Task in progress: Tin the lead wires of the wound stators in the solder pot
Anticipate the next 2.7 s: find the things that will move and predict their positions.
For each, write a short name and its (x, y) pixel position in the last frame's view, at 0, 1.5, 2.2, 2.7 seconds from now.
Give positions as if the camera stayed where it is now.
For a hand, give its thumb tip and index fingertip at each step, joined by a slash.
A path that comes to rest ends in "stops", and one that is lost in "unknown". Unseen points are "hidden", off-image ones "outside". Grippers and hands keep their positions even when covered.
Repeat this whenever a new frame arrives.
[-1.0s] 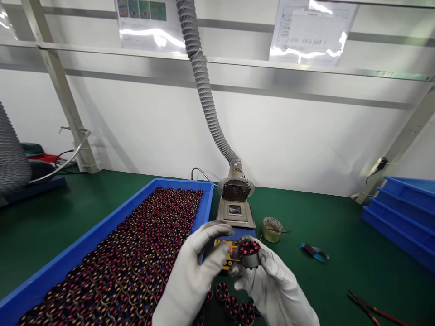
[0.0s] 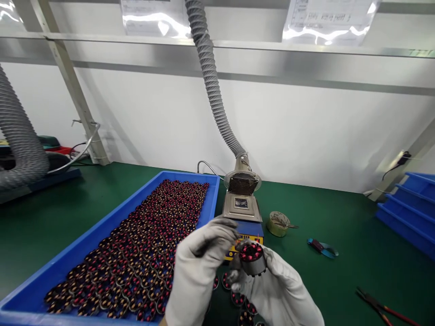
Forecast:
left hand: (224, 235)/(230, 242) (253, 246)/(246, 233) (242, 240)/(241, 229) (231, 228)/(230, 218)
right hand: (270, 256)/(250, 247) (253, 265)/(268, 263) (250, 269)/(259, 269) (251, 265)/(256, 265)

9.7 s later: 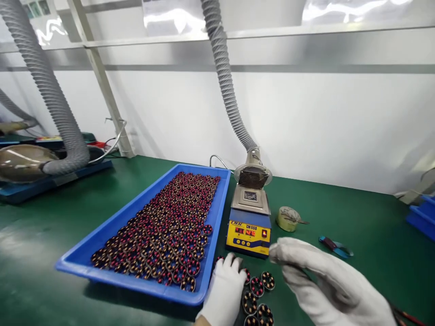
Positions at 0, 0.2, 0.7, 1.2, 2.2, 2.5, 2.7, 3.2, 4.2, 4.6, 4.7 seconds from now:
wound stator: hidden (249, 257) (274, 236) (262, 233) (269, 248) (268, 247) (271, 265) (264, 244) (252, 230) (256, 236) (251, 236)
left hand: (241, 278)/(244, 274) (244, 261)/(248, 256) (264, 242)/(262, 213) (253, 240)/(259, 221) (263, 252)/(267, 247) (258, 254)/(264, 246) (270, 277)/(271, 260) (245, 245)/(257, 245) (245, 230)/(251, 230) (252, 252)/(262, 223) (254, 246)/(260, 233)
right hand: (289, 267)/(286, 251) (302, 230)/(300, 219) (278, 238)/(272, 227) (262, 239)/(268, 225) (279, 240)/(284, 243) (294, 239)/(293, 231) (283, 270)/(277, 254) (317, 224)/(312, 223) (258, 233)/(253, 221) (268, 230)/(260, 226) (259, 231)/(251, 224)

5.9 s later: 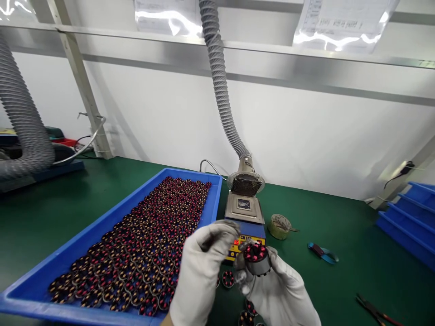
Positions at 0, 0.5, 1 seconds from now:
wound stator: (256, 258) (258, 244) (264, 253)
left hand: (234, 235)/(236, 235) (236, 243)/(240, 244) (236, 232)/(234, 221)
right hand: (268, 252)/(258, 251) (255, 251)/(261, 233) (254, 258)/(272, 253)

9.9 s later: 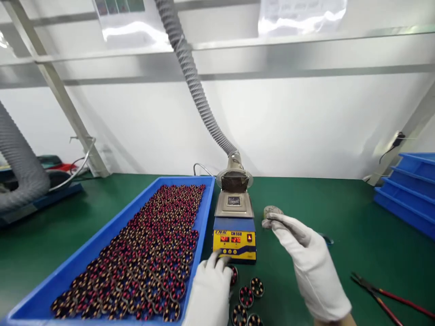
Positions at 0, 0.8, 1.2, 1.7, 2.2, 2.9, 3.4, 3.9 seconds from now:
wound stator: (231, 274) (243, 251) (240, 247) (236, 239) (238, 244) (229, 246) (232, 251) (236, 249)
left hand: (224, 272)/(228, 267) (243, 263)/(243, 243) (231, 249)/(236, 241) (229, 251)/(236, 241) (235, 257)/(239, 239) (217, 244)/(211, 227) (213, 236)/(214, 213) (222, 235)/(221, 221)
right hand: (272, 228)/(268, 217) (246, 265)/(247, 246) (279, 234)/(273, 229) (238, 248)/(234, 227) (247, 236)/(238, 234) (241, 244)/(228, 232) (230, 260)/(241, 241) (236, 256)/(242, 250)

